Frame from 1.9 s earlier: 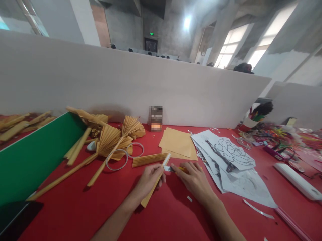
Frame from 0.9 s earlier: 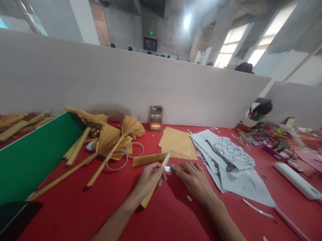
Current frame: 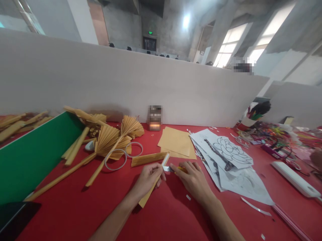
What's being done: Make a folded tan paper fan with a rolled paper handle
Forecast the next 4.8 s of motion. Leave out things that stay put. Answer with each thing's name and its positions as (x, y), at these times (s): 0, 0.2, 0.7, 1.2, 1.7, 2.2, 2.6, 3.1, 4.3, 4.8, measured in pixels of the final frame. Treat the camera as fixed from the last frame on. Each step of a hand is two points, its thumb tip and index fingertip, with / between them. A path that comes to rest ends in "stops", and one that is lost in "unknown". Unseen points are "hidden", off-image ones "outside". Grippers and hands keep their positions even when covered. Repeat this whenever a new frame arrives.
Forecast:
pleated tan paper strip with tape: (154, 181) (155, 180) (155, 181) (155, 181) (156, 181) (156, 181) (159, 186) stops
yellow utility knife: (181, 169) (180, 170) (180, 170) (180, 170) (180, 171) (181, 171) (187, 175) (188, 177) stops
left hand: (165, 166)/(164, 176) (166, 166)/(165, 176) (166, 167)/(166, 174) (166, 167)/(165, 176) (166, 166)/(166, 175) (165, 165)/(166, 174) (170, 172)/(170, 180) (172, 173)/(171, 182) stops
right hand: (180, 171)/(171, 165) (179, 171)/(172, 163) (179, 168)/(176, 167) (179, 170)/(174, 168) (179, 170)/(175, 170) (177, 172)/(170, 165) (170, 171)/(169, 173) stops

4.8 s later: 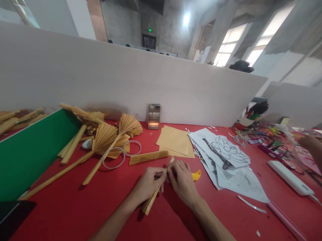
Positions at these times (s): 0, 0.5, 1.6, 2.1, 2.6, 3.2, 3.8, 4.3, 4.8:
pleated tan paper strip with tape: (158, 185) (157, 182) (154, 179) (155, 180) (154, 180) (157, 185) stops
yellow utility knife: (187, 176) (181, 173) (180, 171) (180, 172) (179, 171) (187, 176) (189, 177) stops
left hand: (170, 172)/(169, 182) (167, 169)/(168, 177) (161, 163)/(164, 176) (163, 164)/(164, 178) (164, 165)/(165, 173) (168, 169)/(166, 180) (170, 170)/(167, 182) stops
right hand: (170, 168)/(169, 172) (171, 174)/(170, 167) (179, 171)/(173, 168) (180, 171)/(174, 170) (178, 172)/(174, 168) (168, 170)/(166, 173) stops

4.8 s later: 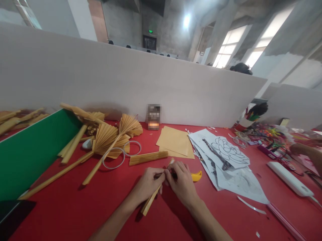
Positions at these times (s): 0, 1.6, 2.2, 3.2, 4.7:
pleated tan paper strip with tape: (157, 187) (156, 183) (157, 174) (150, 175) (156, 186)
pleated tan paper strip: (148, 157) (148, 157) (148, 157) (176, 168) (163, 189)
yellow utility knife: (189, 177) (182, 174) (198, 173) stops
left hand: (169, 171)/(167, 183) (167, 168)/(165, 178) (160, 161)/(163, 161) (160, 157)/(160, 154) (157, 163)/(157, 166)
right hand: (168, 169)/(168, 173) (213, 198)/(207, 185) (167, 164)/(166, 160) (181, 155)/(174, 155) (159, 171)/(161, 164)

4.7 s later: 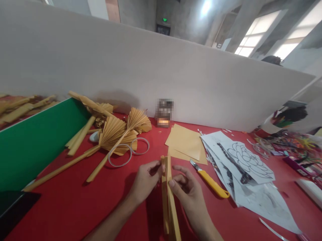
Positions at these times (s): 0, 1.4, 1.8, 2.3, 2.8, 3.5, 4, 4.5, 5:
pleated tan paper strip with tape: (165, 194) (164, 195) (163, 195) (161, 192) (163, 193) (161, 189) (160, 196) stops
pleated tan paper strip: (172, 197) (166, 197) (165, 197) (169, 196) (166, 196) (170, 200) (162, 198) (166, 199) (166, 199)
left hand: (167, 168)/(167, 171) (166, 165)/(168, 171) (165, 162)/(168, 168) (165, 163)/(166, 166) (167, 165)/(168, 171) (162, 161)/(164, 165) (167, 166)/(167, 173) (168, 168)/(166, 175) (168, 169)/(168, 175)
right hand: (171, 180)/(172, 170) (165, 180)/(174, 182) (166, 179)/(174, 183) (171, 179)/(178, 182) (167, 181)/(174, 183) (172, 194)/(178, 193) (165, 186)/(170, 185) (166, 183)/(170, 181) (166, 182)/(167, 176)

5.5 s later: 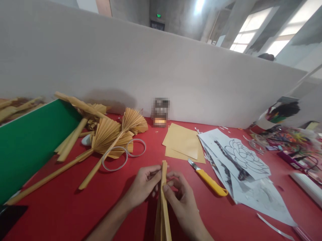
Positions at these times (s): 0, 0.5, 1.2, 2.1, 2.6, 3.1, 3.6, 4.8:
pleated tan paper strip with tape: (161, 200) (161, 200) (161, 202) (161, 163) (183, 171) (161, 198) (163, 191) (145, 170)
pleated tan paper strip: (165, 201) (165, 201) (165, 202) (165, 163) (187, 173) (170, 199) (176, 190) (175, 175)
left hand: (166, 171)/(167, 178) (165, 169)/(168, 175) (166, 169)/(168, 175) (145, 156)/(143, 154) (172, 187)/(167, 180) (170, 175)/(171, 169) (168, 173)/(168, 164) (150, 157)/(148, 157)
right hand: (165, 184)/(166, 178) (164, 183)/(165, 178) (163, 184)/(164, 180) (190, 166)/(181, 164) (191, 166)/(187, 171) (170, 183)/(166, 177) (175, 174)/(171, 169) (180, 170)/(178, 172)

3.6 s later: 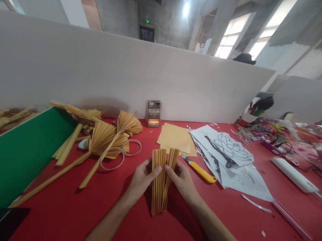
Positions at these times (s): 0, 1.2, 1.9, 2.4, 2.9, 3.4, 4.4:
pleated tan paper strip with tape: (157, 182) (140, 165) (133, 162) (132, 161) (131, 161) (132, 161) (149, 172)
pleated tan paper strip: (168, 179) (167, 167) (171, 165) (172, 163) (175, 163) (177, 165) (158, 171)
left hand: (161, 166)/(161, 159) (144, 153)/(142, 154) (136, 150)/(133, 154) (134, 150)/(131, 154) (133, 150)/(132, 149) (133, 150)/(134, 151) (156, 161)/(157, 161)
right hand: (166, 165)/(163, 163) (171, 162)/(170, 164) (176, 162)/(174, 161) (179, 160)/(179, 159) (185, 160)/(183, 159) (187, 160)/(186, 158) (158, 169)/(157, 165)

